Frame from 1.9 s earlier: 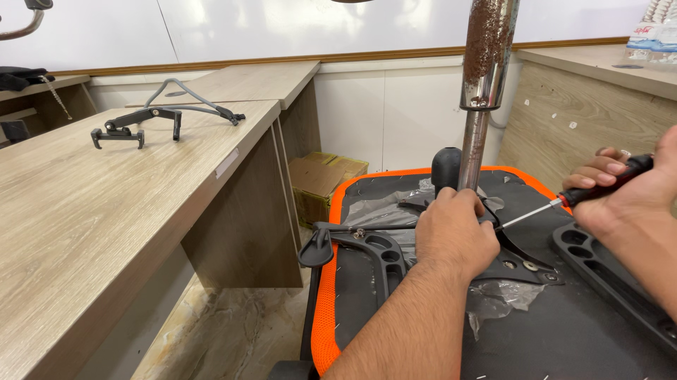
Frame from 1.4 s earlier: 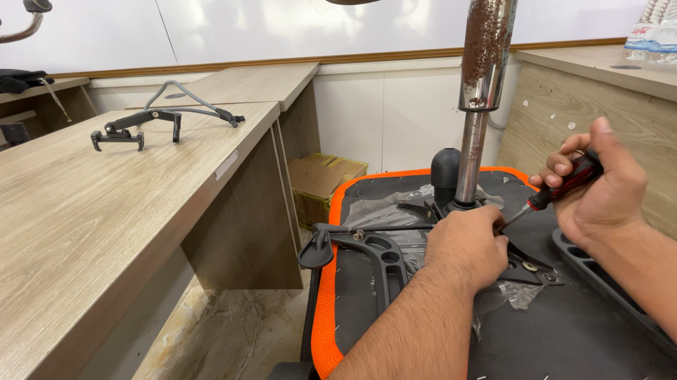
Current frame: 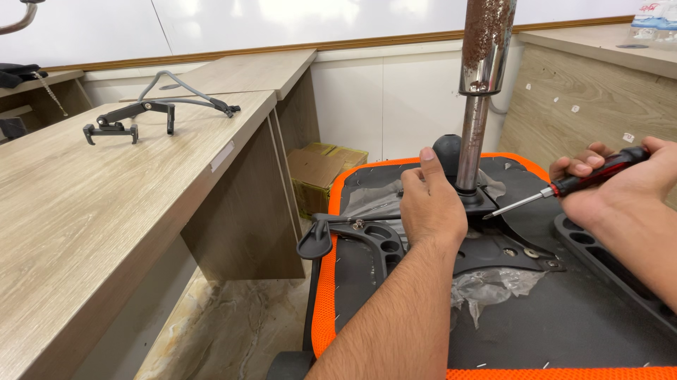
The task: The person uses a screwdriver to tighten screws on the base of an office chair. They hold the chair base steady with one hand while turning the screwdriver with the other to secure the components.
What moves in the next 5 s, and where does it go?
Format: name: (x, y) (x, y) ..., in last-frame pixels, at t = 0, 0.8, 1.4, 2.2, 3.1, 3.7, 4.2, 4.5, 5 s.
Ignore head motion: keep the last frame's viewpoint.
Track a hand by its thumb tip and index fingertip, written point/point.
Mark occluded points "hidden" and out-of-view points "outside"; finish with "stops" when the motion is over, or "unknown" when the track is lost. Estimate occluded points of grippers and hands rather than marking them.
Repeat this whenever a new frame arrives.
red and black screwdriver: (569, 185) (562, 180) (592, 179) (561, 182) (551, 188) (569, 184) (557, 186) (572, 179) (590, 185)
left hand: (425, 151)/(434, 177) (454, 203)/(429, 209) (517, 219)/(508, 200) (535, 226)/(532, 213) (543, 214)/(535, 211) (544, 250)/(543, 241) (536, 263)/(540, 241) (523, 255)/(535, 237) (523, 241)/(520, 236)
right hand: (649, 139)/(609, 150) (659, 125)/(597, 143) outside/(630, 140) (607, 100)/(561, 151) (607, 113)/(569, 144) (621, 100)/(573, 131) (587, 112)/(558, 131) (622, 104)/(592, 125) (633, 115)/(614, 138)

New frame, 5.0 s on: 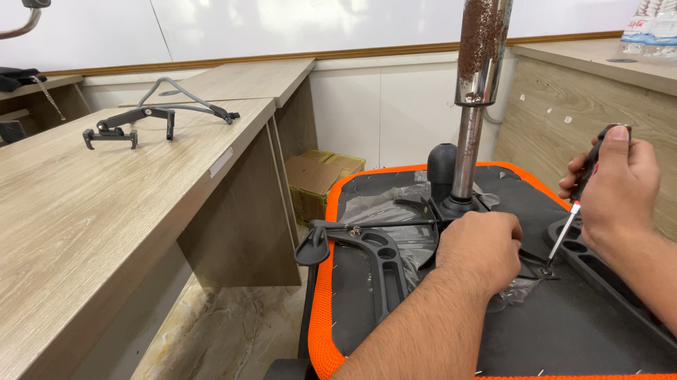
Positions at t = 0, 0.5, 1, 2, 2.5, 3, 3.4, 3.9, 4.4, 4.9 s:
red and black screwdriver: (580, 193) (589, 191) (531, 165) (482, 203) stops
small metal screw: hidden (466, 201) (436, 184) (410, 187) hidden hidden hidden (417, 188) (421, 183) (423, 183)
left hand: (516, 248)/(513, 242) (466, 205)/(465, 198) (434, 188)/(436, 189) (407, 195)/(409, 190) (411, 188)/(414, 191) (411, 188)/(413, 187) (415, 187)/(414, 186) (425, 190)/(414, 187) (429, 186)/(417, 181) (423, 195)/(419, 177)
right hand: (619, 126)/(602, 148) (663, 127)/(614, 145) (581, 130)/(588, 137) (480, 216)/(488, 204) (476, 215)/(486, 223) (476, 214)/(487, 222) (476, 219)/(487, 225) (473, 217)/(482, 225) (478, 210)/(488, 227) (477, 210)/(488, 223)

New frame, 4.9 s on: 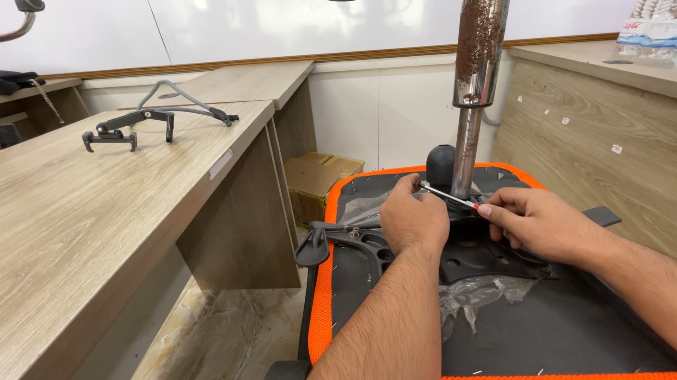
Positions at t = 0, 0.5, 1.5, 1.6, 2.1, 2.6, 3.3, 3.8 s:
right hand: (475, 210)/(486, 223) (476, 213)/(491, 223) (473, 221)/(486, 218) (473, 227)/(486, 217) (472, 223)/(488, 218) (477, 223)/(489, 218) stops

